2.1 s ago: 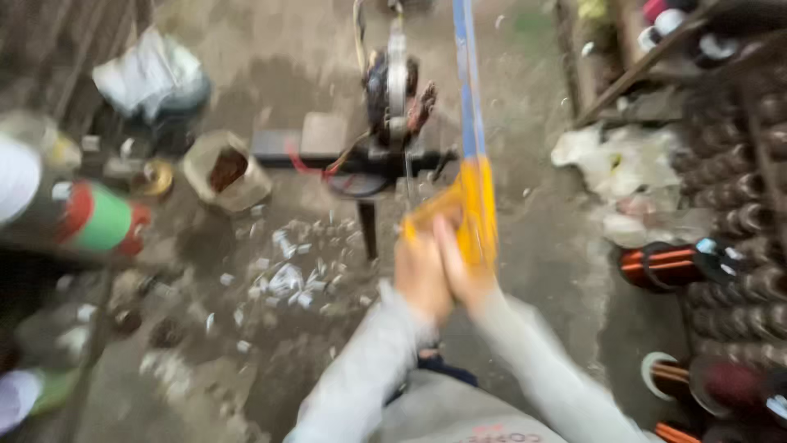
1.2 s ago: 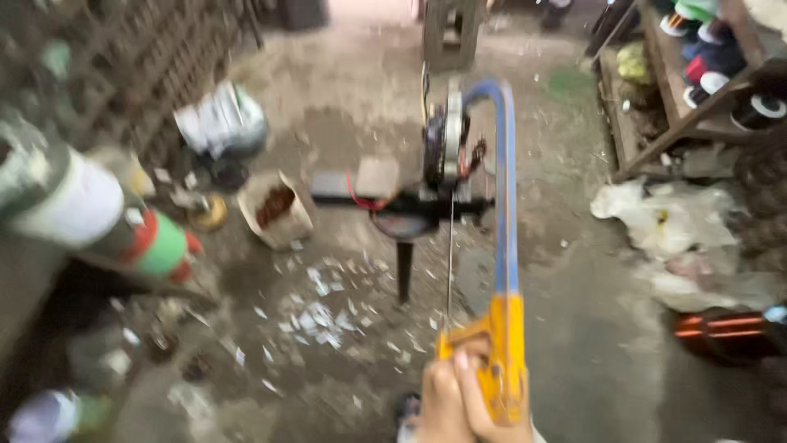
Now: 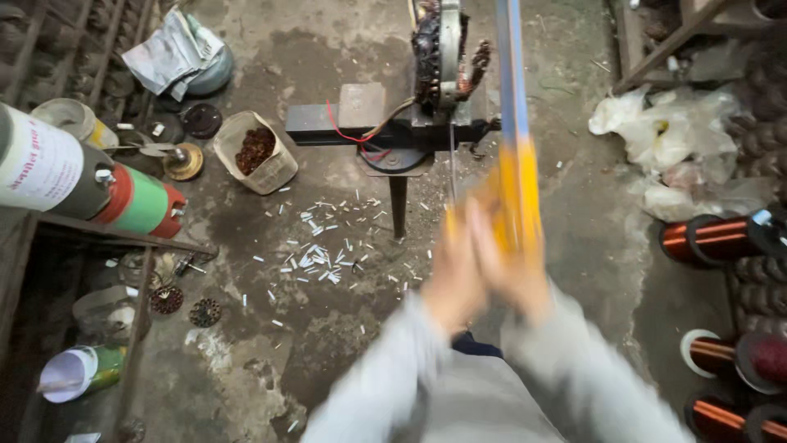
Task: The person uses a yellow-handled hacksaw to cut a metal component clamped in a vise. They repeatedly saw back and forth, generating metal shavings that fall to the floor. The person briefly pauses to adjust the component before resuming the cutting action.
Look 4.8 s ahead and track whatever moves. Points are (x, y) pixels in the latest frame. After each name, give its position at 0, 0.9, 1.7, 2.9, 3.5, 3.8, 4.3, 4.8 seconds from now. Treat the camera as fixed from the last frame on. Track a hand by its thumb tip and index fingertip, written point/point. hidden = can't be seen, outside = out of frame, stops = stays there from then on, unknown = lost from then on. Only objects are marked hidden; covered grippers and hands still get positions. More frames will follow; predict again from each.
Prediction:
blue hacksaw with yellow handle: (515, 129) (660, 63) (521, 38) (517, 186) (527, 194) (531, 20) (552, 62) (532, 38)
left hand: (474, 213)/(494, 189) (712, 231)/(702, 233) (499, 145)/(502, 130) (493, 271)/(508, 263) (505, 283)/(511, 278) (526, 145)/(531, 133) (530, 189)/(533, 155) (518, 167)/(520, 136)
right hand: (479, 203)/(508, 161) (679, 163)/(652, 176) (482, 129)/(493, 104) (469, 279)/(488, 230) (480, 280)/(480, 248) (509, 120)/(504, 101) (536, 157)/(549, 113) (522, 124)/(529, 90)

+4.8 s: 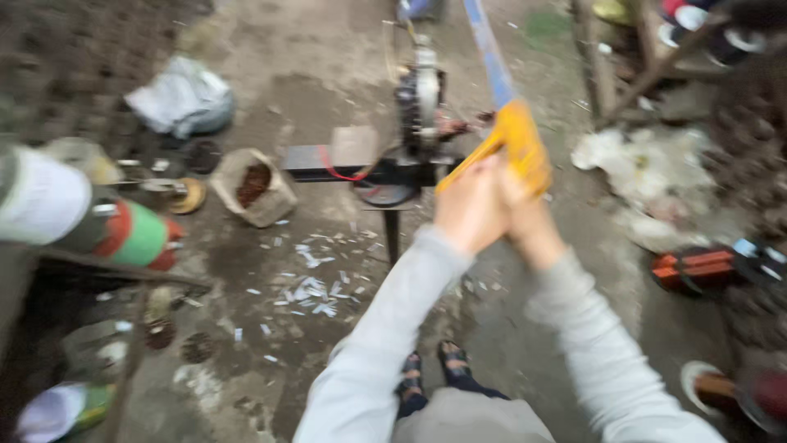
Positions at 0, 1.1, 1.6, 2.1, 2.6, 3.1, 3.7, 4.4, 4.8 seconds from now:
blue hacksaw with yellow handle: (504, 94) (487, 79) (520, 203) (511, 185) (494, 89) (515, 199) (513, 210) (507, 159) (510, 197)
left hand: (498, 205)/(499, 177) (475, 164)/(485, 148) (501, 297)/(507, 284) (499, 282)/(499, 262) (479, 172)/(481, 175) (499, 297)/(502, 283) (504, 312)/(503, 292) (487, 238)/(491, 219) (489, 276)/(502, 268)
right hand: (500, 167)/(505, 137) (468, 159)/(497, 105) (489, 288)/(484, 271) (482, 264)/(506, 216) (478, 177)/(496, 136) (485, 290)/(480, 280) (478, 298)/(474, 283) (480, 227)/(506, 179) (486, 272)/(504, 231)

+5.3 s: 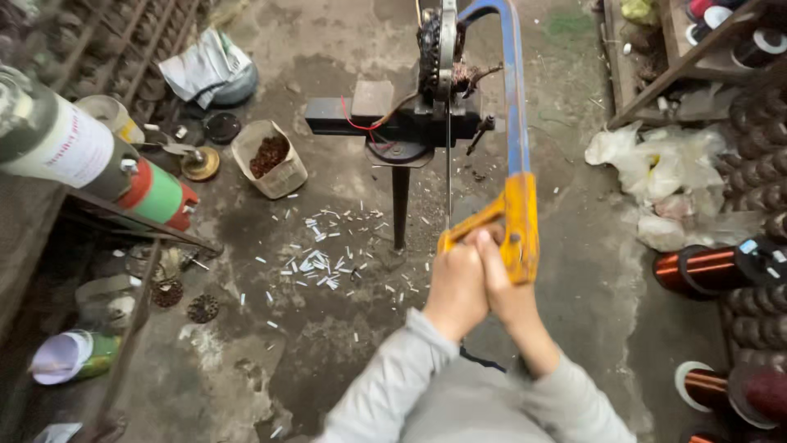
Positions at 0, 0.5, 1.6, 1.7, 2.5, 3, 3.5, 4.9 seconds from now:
blue hacksaw with yellow handle: (518, 153) (508, 26) (512, 79) (511, 125) (520, 128) (500, 34) (520, 169) (525, 168)
left hand: (498, 230)/(502, 213) (500, 129)/(506, 128) (491, 182)/(496, 168) (495, 219)/(498, 202) (496, 224)/(498, 206) (486, 133)/(490, 125) (504, 253)/(512, 243) (513, 263)/(515, 243)
right hand: (488, 214)/(504, 178) (493, 116)/(500, 87) (479, 172)/(485, 153) (479, 208)/(499, 174) (482, 212)/(496, 182) (475, 131)/(496, 94) (481, 254)/(492, 221) (489, 245)/(494, 224)

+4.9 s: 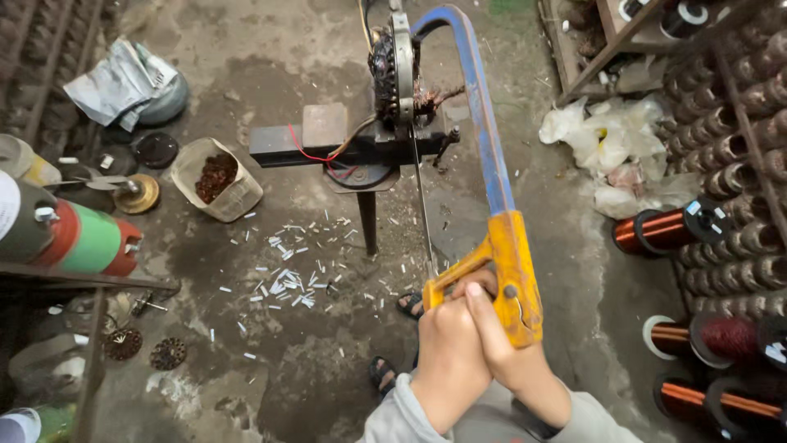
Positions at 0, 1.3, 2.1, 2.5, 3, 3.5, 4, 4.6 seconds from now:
blue hacksaw with yellow handle: (498, 187) (488, 135) (487, 165) (468, 80) (489, 179) (466, 62) (468, 50) (469, 88)
left hand: (500, 292)/(498, 270) (480, 240)/(480, 220) (478, 256)/(475, 239) (456, 166)/(468, 146) (489, 284)/(485, 263) (464, 163)/(463, 140) (463, 157)/(464, 137) (466, 189)/(467, 168)
right hand: (471, 271)/(472, 247) (467, 221)/(482, 179) (461, 239)/(479, 199) (446, 169)/(469, 121) (460, 267)/(467, 236) (440, 152)/(459, 109) (448, 142)/(462, 102) (450, 175)/(471, 127)

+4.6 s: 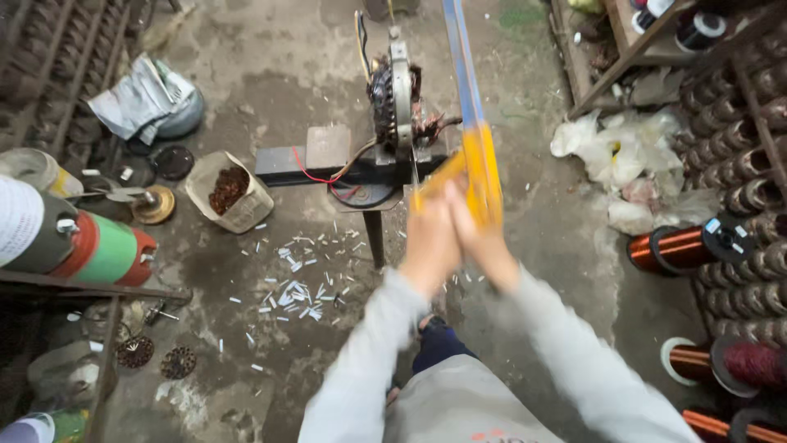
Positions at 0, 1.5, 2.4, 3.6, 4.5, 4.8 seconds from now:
blue hacksaw with yellow handle: (472, 113) (476, 197) (473, 84) (494, 193) (463, 131) (465, 84)
left hand: (469, 213)/(470, 192) (463, 275)/(471, 253) (469, 184)/(469, 174) (481, 279)/(481, 259) (468, 237)/(466, 216) (470, 192)/(466, 166)
right hand: (452, 199)/(474, 152) (450, 273)/(472, 226) (462, 166)/(478, 126) (464, 273)/(488, 222) (439, 226)/(441, 202) (442, 178)/(450, 145)

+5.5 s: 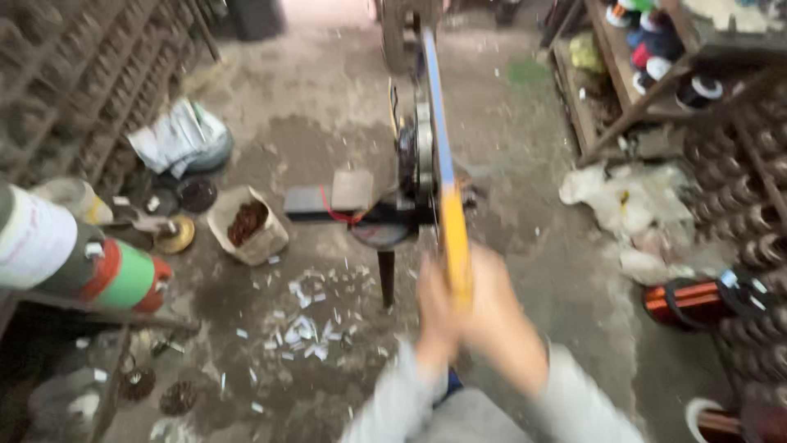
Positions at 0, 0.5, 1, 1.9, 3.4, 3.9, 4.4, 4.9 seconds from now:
blue hacksaw with yellow handle: (446, 172) (488, 140) (488, 161) (448, 156) (476, 150) (478, 145) (472, 110) (495, 231)
left hand: (446, 274)/(458, 257) (483, 245)/(480, 223) (477, 256)/(483, 239) (462, 237)/(463, 229) (481, 268)/(468, 229) (472, 248)/(477, 225) (480, 219)/(479, 202) (478, 252)/(493, 235)
right hand: (426, 266)/(442, 271) (464, 222)/(469, 198) (466, 245)/(489, 202) (429, 241)/(443, 242) (451, 277)/(449, 247) (464, 265)/(460, 225) (458, 228)/(455, 213) (475, 262)/(479, 228)

